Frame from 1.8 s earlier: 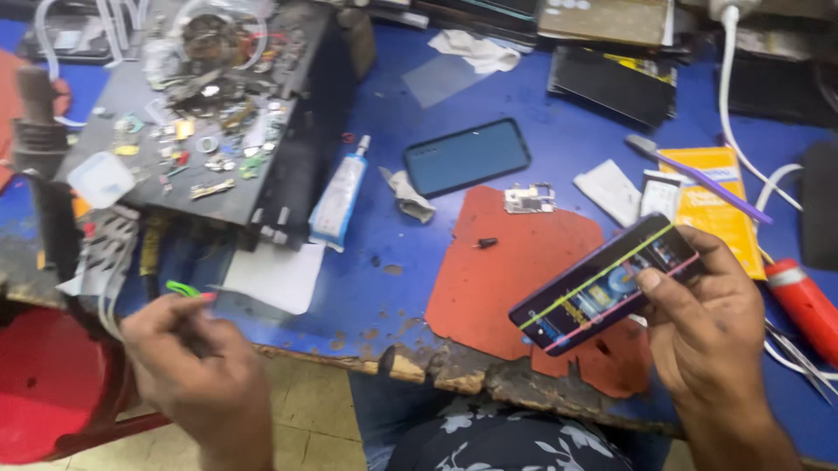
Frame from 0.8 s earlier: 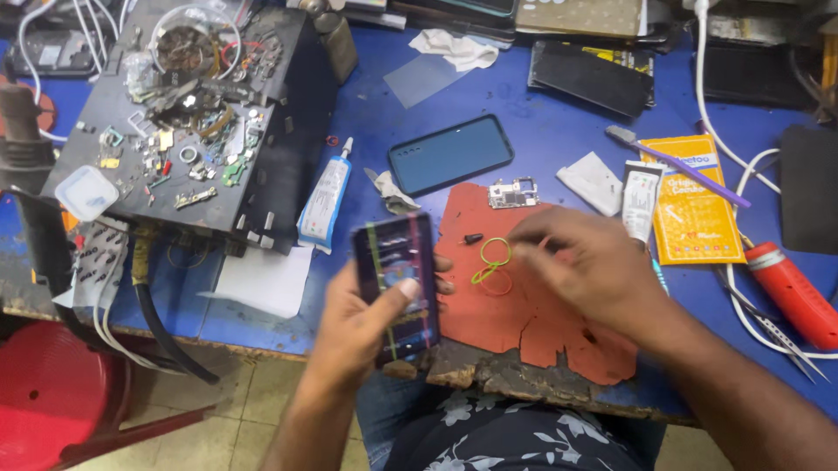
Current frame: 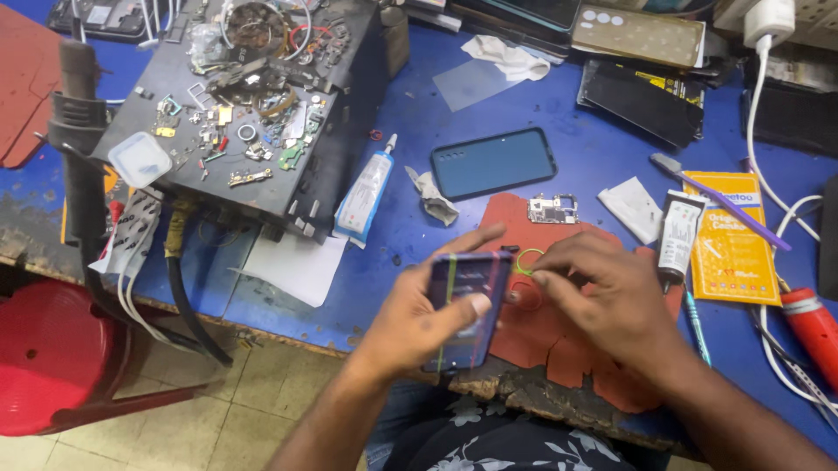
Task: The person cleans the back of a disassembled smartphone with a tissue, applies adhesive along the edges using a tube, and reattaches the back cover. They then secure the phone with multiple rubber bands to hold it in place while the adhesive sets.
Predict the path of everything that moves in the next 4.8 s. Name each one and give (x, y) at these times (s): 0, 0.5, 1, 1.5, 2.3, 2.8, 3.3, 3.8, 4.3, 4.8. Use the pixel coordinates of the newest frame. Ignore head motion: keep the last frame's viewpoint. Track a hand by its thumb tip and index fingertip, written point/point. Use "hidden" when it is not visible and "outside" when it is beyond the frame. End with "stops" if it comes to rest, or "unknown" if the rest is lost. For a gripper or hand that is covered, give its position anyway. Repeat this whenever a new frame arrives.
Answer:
purple smartphone: (465, 309) (514, 299) (491, 304) (542, 317) (461, 326) (535, 321) (556, 314) (500, 276) (534, 294) (552, 306)
green rubber band: (563, 278) (604, 268) (603, 294) (543, 312) (464, 292) (522, 323) (568, 310) (483, 257) (568, 277) (503, 311)
pink-red rubber band: (524, 296) (524, 296) (524, 296) (520, 299) (514, 304) (566, 294) (529, 318) (589, 284) (587, 295) (585, 307)
left hand: (483, 303)/(496, 250) (520, 323)/(536, 301) (514, 300)/(531, 276) (524, 334)/(531, 306) (475, 319)/(492, 275) (522, 344)/(532, 325) (506, 346)/(506, 338) (503, 317)/(518, 289) (497, 330)/(513, 296) (534, 341)/(550, 306)
right hand: (539, 282)/(539, 272) (592, 310)/(581, 250) (715, 284)/(698, 318) (553, 346)/(547, 291) (535, 301)/(533, 292) (577, 327)/(564, 276) (569, 347)/(561, 296) (715, 266)/(713, 278) (580, 358)/(576, 345) (715, 293)/(694, 308)

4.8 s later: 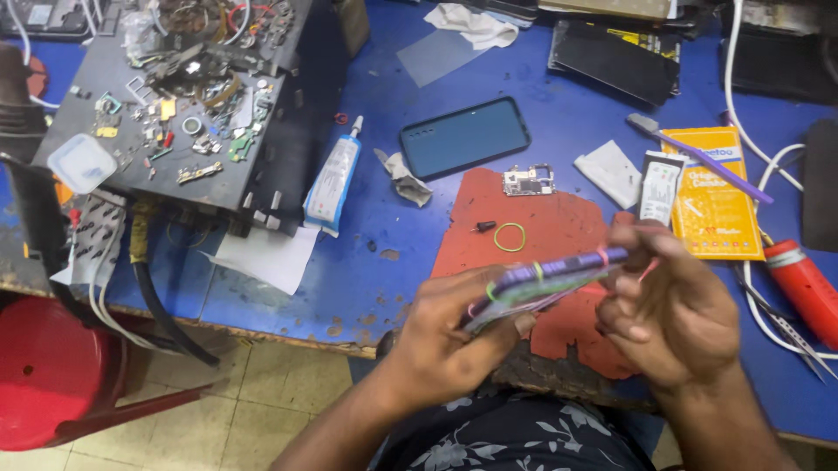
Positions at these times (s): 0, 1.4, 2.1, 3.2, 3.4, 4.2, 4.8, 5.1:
purple smartphone: (543, 284) (492, 239) (492, 299) (512, 316) (528, 326) (519, 307) (490, 320) (489, 322)
green rubber band: (492, 292) (474, 194) (475, 359) hidden hidden hidden (467, 375) (477, 375)
pink-red rubber band: (576, 284) (502, 236) (475, 320) hidden hidden hidden (484, 349) (490, 345)
yellow-green rubber band: (509, 237) hidden (518, 226) (589, 264) (516, 328) (514, 306) (522, 299) (491, 288)
left hand: (524, 320)/(540, 284) (456, 259)/(503, 226) (479, 332)/(514, 294) (514, 332)/(535, 297) (522, 342)/(534, 312) (520, 327)/(530, 286) (508, 313)/(524, 301) (511, 301)/(528, 295)
right hand: (714, 263)/(691, 280) (561, 283)/(563, 246) (541, 250)/(525, 223) (601, 282)/(591, 248) (548, 376)/(538, 278) (569, 323)/(553, 277) (591, 303)/(600, 308) (578, 285)/(586, 272)

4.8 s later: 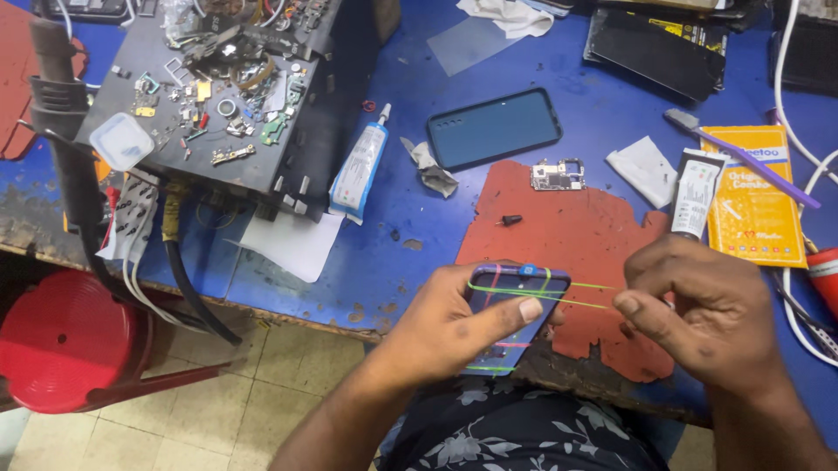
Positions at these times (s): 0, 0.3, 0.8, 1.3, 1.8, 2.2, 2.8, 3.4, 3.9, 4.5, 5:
purple smartphone: (513, 314) (512, 316) (521, 326) (508, 288) (513, 275) (516, 274) (519, 273) (520, 274) (521, 275) (538, 278) (544, 273)
green rubber band: (488, 369) (498, 370) (508, 388) (520, 348) (525, 337) (526, 336) (530, 338) (530, 337) (533, 338) (544, 340) (547, 331)
pink-red rubber band: (508, 344) (513, 340) (516, 348) (514, 311) (518, 298) (521, 297) (525, 298) (525, 298) (526, 297) (541, 301) (551, 296)
yellow-green rubber band: (550, 293) (515, 282) (529, 276) (501, 245) (505, 226) (510, 226) (514, 227) (514, 225) (515, 226) (534, 232) (541, 231)
left hand: (533, 307)/(549, 295) (536, 295)/(553, 289) (472, 239)/(549, 242) (432, 227)/(523, 221) (435, 207)/(532, 195) (444, 199)/(534, 189) (447, 201)/(538, 190) (447, 200)/(536, 190) (449, 201)/(538, 189) (466, 207)/(553, 198) (528, 252)/(531, 231)
right hand: (619, 298)/(629, 304) (608, 279)/(616, 266) (591, 289)/(585, 279) (590, 302)/(579, 285) (552, 349)/(530, 286) (548, 354)/(528, 285) (541, 351)/(528, 290) (547, 350)/(529, 285) (552, 351)/(531, 279) (561, 349)/(541, 270) (557, 339)/(547, 270)

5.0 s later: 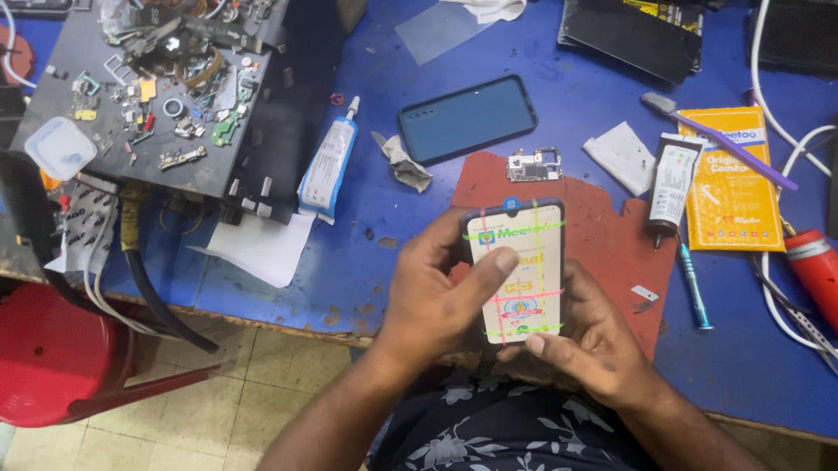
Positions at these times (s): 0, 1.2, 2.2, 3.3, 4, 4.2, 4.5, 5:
purple smartphone: (519, 273) (684, 232) (656, 245) (543, 262) (537, 246) (512, 252) (501, 254) (529, 263)
dark blue phone case: (467, 118) (474, 128) (511, 187) (548, 234) (539, 213) (519, 216) (521, 220) (531, 182)
green rubber band: (522, 332) (663, 314) hidden (615, 274) (610, 238) (576, 271) (548, 307) (533, 326)
pink-red rubber band: (526, 297) (677, 255) (673, 270) (556, 268) (555, 246) (525, 256) (514, 270) (531, 285)
yellow-green rubber band: (515, 230) (709, 152) (636, 207) (481, 250) (471, 253) (447, 234) (455, 211) (531, 208)
left hand: (500, 253)/(503, 231) (433, 155)/(420, 121) (462, 144)/(482, 135) (528, 261)/(525, 226) (460, 238)/(490, 210) (372, 190)/(447, 184) (380, 119)/(475, 144) (490, 113)/(581, 139)
right hand: (534, 339)/(523, 269) (712, 303)/(660, 220) (623, 309)/(670, 201) (623, 261)/(621, 241) (586, 280)/(586, 220) (580, 316)/(572, 236) (569, 339)/(549, 259) (586, 278)/(531, 263)

